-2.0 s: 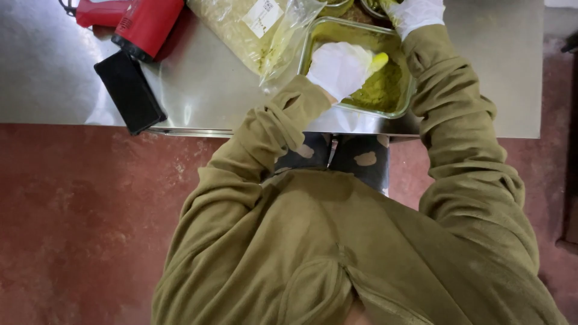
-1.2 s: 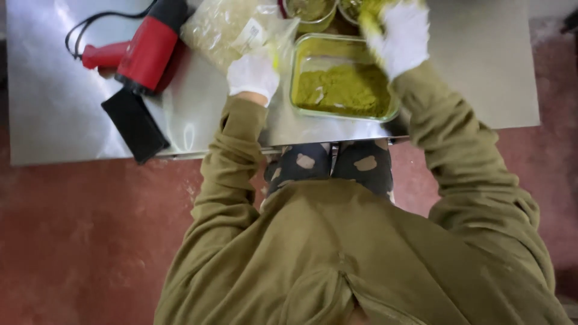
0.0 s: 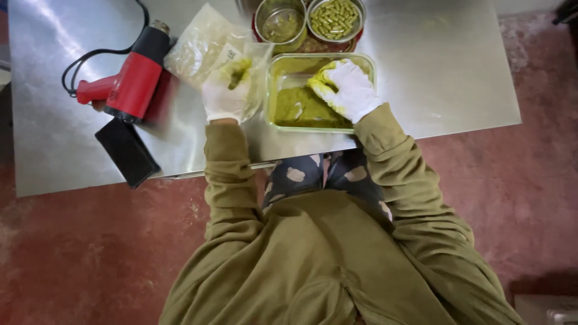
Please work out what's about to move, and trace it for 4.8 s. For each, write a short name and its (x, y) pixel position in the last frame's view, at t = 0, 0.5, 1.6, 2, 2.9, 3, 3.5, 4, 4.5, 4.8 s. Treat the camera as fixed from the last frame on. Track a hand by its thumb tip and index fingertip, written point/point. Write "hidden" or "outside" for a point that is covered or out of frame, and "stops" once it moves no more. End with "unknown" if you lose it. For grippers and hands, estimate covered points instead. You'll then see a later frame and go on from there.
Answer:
small two-piece capsule: hidden (312, 72) (335, 74) (334, 73) hidden hidden hidden hidden hidden hidden
left hand: (251, 73)/(249, 70) (308, 76)/(303, 61) (333, 80)/(330, 74) (331, 83)/(331, 75) (318, 107)/(326, 109) (328, 111)/(334, 115) (340, 117)/(339, 115) (332, 87)/(330, 86) (348, 108)/(347, 105) (341, 119)/(339, 111)
right hand: (312, 86)/(320, 86) (323, 86)/(321, 83) (338, 60)/(343, 77) (335, 57)/(342, 75) (358, 50)/(346, 44) (357, 51)/(347, 42) (367, 45)/(362, 26) (369, 42)/(366, 24) (369, 42)/(365, 28) (365, 43)/(360, 28)

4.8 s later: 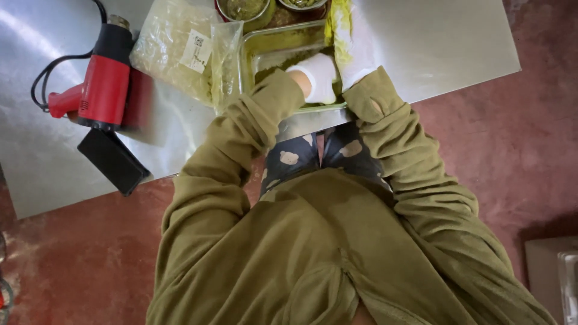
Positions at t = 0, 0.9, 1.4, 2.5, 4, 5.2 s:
small two-piece capsule: hidden hidden (298, 53) (299, 54) (301, 42) hidden
left hand: (328, 97)/(325, 89) (327, 89)/(325, 88) (297, 61)/(291, 55) (297, 59)/(288, 53) (300, 46)/(295, 33) (307, 58)/(306, 47)
right hand: (340, 9)/outside (334, 13)/(328, 24) (309, 38)/(306, 48) (309, 40)/(302, 44) (308, 37)/(300, 38) (306, 26)/(293, 41)

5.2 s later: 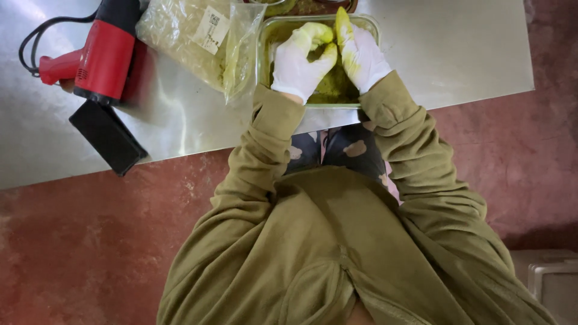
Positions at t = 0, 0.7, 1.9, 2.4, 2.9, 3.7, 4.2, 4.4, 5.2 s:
left hand: (331, 49)/(331, 37) (333, 47)/(333, 27) (327, 43)/(325, 24) outside unknown
right hand: (339, 15)/(318, 29) (344, 12)/(337, 39) (353, 12)/(345, 38) (354, 2)/(336, 45) (327, 26)/(327, 61) (328, 28)/(328, 57) (327, 28)/(326, 53) (330, 27)/(329, 47) (335, 28)/(325, 55)

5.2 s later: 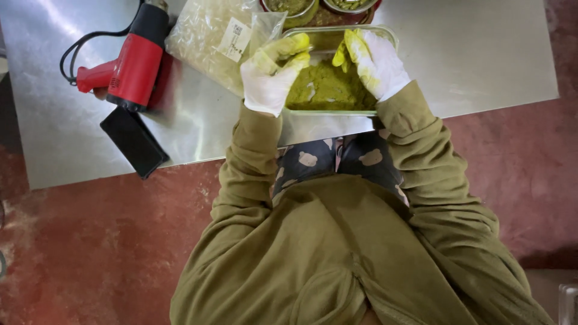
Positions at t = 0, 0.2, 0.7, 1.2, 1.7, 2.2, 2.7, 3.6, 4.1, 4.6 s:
small two-piece capsule: (308, 50) (325, 48) (352, 44) hidden hidden hidden hidden hidden hidden hidden
left hand: (309, 59)/(302, 43) (324, 57)/(318, 37) (348, 54)/(346, 41) (320, 63)/(325, 57) (340, 83)/(340, 82) (348, 94)/(342, 92) (350, 97)/(350, 99) (351, 85)/(351, 83) (353, 92)/(347, 88) (357, 94)/(360, 89)
right hand: (349, 39)/(339, 64) (349, 40)/(341, 52) (356, 34)/(355, 45) (368, 27)/(357, 33) (369, 25)/(358, 27) (368, 26)/(359, 17) (367, 24)/(357, 17) (377, 19)/outside (376, 18)/(371, 4) (377, 18)/(369, 8)

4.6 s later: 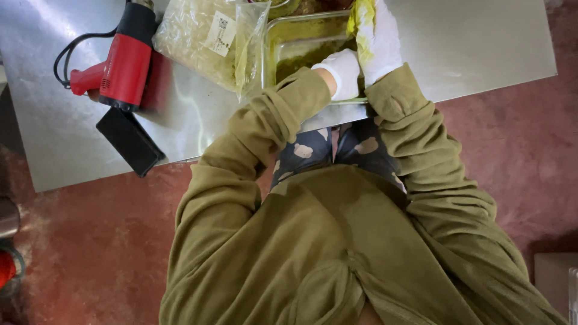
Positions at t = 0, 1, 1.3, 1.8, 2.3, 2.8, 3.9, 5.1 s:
left hand: (350, 87)/(354, 81) (318, 43)/(315, 31) (323, 43)/(318, 34) (323, 44)/(314, 38) (326, 45)/(318, 40) (327, 41)/(321, 37) (328, 43)/(320, 39) (334, 42)/(331, 29)
right hand: (365, 6)/outside (340, 24)/(329, 19) (337, 24)/(328, 27) (337, 30)/(328, 25) (337, 27)/(330, 19) (340, 30)/(337, 36) (338, 27)/(334, 26) (342, 26)/(335, 28)

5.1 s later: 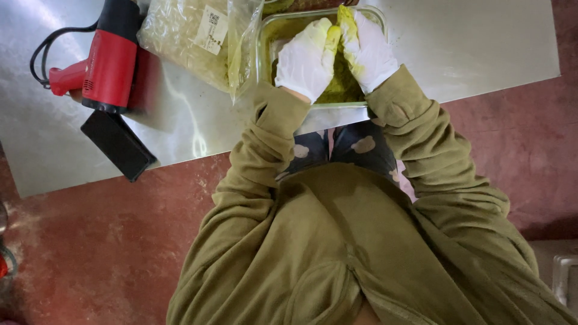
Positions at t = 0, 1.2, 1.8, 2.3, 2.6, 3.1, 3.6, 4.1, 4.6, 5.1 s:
small two-piece capsule: hidden hidden hidden hidden hidden hidden hidden (342, 28) (343, 25) (323, 20)
left hand: (332, 38)/(330, 24) (327, 24)/(322, 10) (329, 28)/(330, 11) (332, 30)/(328, 20) (329, 42)/(321, 34) (330, 44)/(325, 32) (333, 39)/(331, 25) (333, 35)/(335, 20) (330, 33)/(333, 18) (319, 26)/(325, 7)
right hand: (342, 22)/(334, 23) (340, 10)/(341, 26) (350, 4)/(341, 24) (338, 16)/(328, 15) (331, 21)/(328, 22) (334, 18)/(338, 44) (337, 15)/(336, 37) (343, 13)/(331, 19) (346, 13)/(333, 10) (353, 6)/(344, 20)

